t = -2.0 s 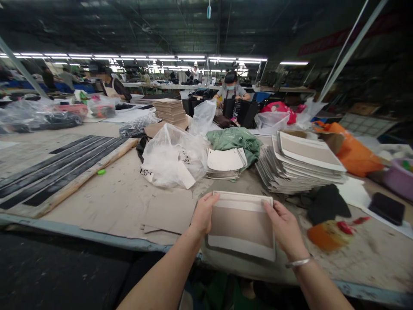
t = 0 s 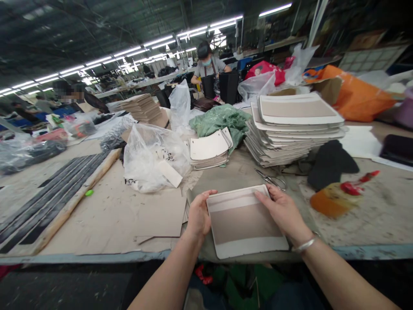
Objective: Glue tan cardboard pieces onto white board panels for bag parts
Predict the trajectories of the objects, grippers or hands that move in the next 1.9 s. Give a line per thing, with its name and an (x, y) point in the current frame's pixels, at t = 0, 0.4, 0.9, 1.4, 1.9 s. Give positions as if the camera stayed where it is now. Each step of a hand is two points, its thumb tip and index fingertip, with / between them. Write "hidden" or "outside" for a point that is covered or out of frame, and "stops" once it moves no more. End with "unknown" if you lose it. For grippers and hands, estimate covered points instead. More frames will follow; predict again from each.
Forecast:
left hand: (208, 195)/(214, 192) (218, 196)/(220, 194) stops
right hand: (257, 193)/(255, 191) (261, 190)/(258, 189) (262, 190)/(258, 188) (265, 188)/(258, 189) (267, 187)/(262, 192)

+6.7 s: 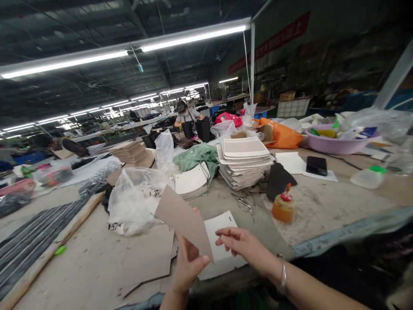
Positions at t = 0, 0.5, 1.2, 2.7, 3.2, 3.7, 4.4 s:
tan cardboard piece: (185, 222) (195, 234) (220, 225) (217, 238) (221, 223) (223, 238) (218, 237)
left hand: (205, 255)/(191, 216) (226, 272)/(224, 254) (192, 231)/(195, 240) (196, 238)/(195, 248) unknown
right hand: (221, 238)/(215, 235) (220, 244)/(217, 245) (244, 221)/(243, 219) (238, 231)/(239, 228) stops

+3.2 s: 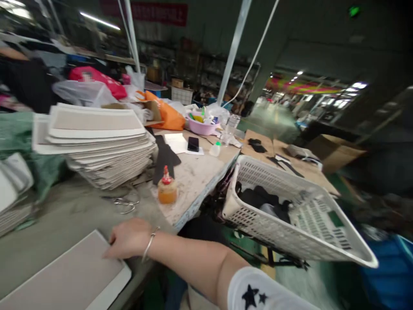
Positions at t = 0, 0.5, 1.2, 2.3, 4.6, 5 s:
tan cardboard piece: (58, 276) (66, 301) (61, 300) (61, 302) outside outside
glue bottle with red nozzle: (167, 189) (167, 189) (167, 189) (167, 189) (144, 215) (66, 281)
right hand: (108, 258)/(117, 250) (116, 252)/(117, 249) (114, 252)/(117, 248) (113, 254)/(115, 251) (134, 236)/(133, 212) (79, 280)/(41, 279)

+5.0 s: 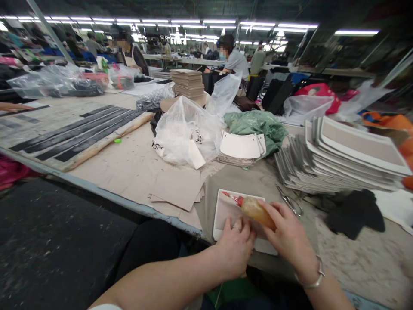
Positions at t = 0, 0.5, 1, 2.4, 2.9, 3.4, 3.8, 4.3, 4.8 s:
glue bottle with red nozzle: (256, 211) (248, 210) (272, 219) (345, 219) (344, 225) (344, 232) stops
left hand: (256, 254)/(257, 229) (253, 257)/(257, 231) (254, 254)/(257, 231) (250, 223)/(249, 214) (203, 169)/(199, 163) (193, 163)/(192, 163) (197, 162)/(193, 157) (197, 163)/(195, 160) (196, 159)/(195, 159)
right hand: (264, 219)/(259, 201) (256, 218)/(246, 204) (283, 229)/(272, 213) (336, 218)/(339, 203) unknown

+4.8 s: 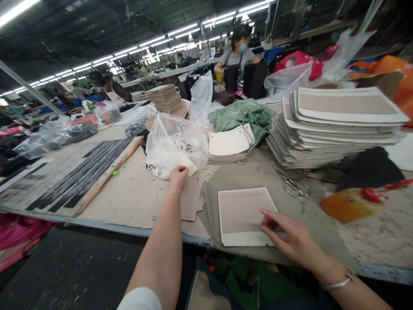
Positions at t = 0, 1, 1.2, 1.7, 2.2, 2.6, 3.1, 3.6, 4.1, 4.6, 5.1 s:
white fabric strip: (185, 164) (270, 216) (267, 215) (274, 199) (273, 215) (264, 229) (253, 196) (245, 195) stops
white fabric strip: hidden hidden hidden (249, 208) (182, 165) (188, 167) stops
left hand: (189, 169)/(188, 169) (245, 196)/(245, 190) (248, 197)/(248, 199) (249, 201)/(246, 199) (195, 162)/(199, 169) (244, 213)/(244, 214) (233, 194)/(229, 196) (232, 192)/(226, 180) (242, 228)/(232, 206) stops
right hand: (268, 229)/(260, 211) (263, 216)/(257, 201) (262, 214)/(256, 200) (271, 209)/(263, 200) (266, 207)/(265, 213) (260, 225)/(260, 226) (266, 193)/(264, 189) (266, 192)/(269, 181) (244, 216)/(243, 196) stops

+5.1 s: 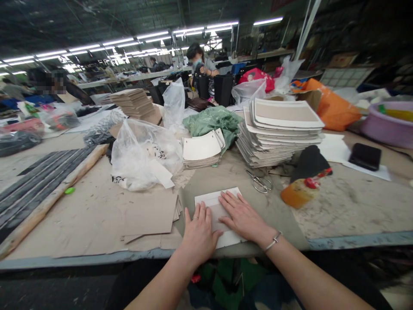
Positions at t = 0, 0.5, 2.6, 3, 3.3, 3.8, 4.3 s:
white board panel: (220, 219) (220, 219) (222, 210) (258, 154) (286, 110) stops
tan cardboard piece: (217, 215) (217, 215) (221, 206) (257, 153) (286, 109) stops
white fabric strip: (215, 197) (215, 197) (215, 187) (252, 138) (283, 98) stops
left hand: (221, 230)/(211, 209) (215, 228)/(209, 207) (190, 193)/(201, 191) (194, 195)/(203, 196) (201, 200)/(207, 201) (204, 208)/(204, 202) (138, 234)/(150, 200)
right hand: (221, 219)/(219, 198) (226, 214)/(227, 195) (249, 198)/(248, 179) unknown

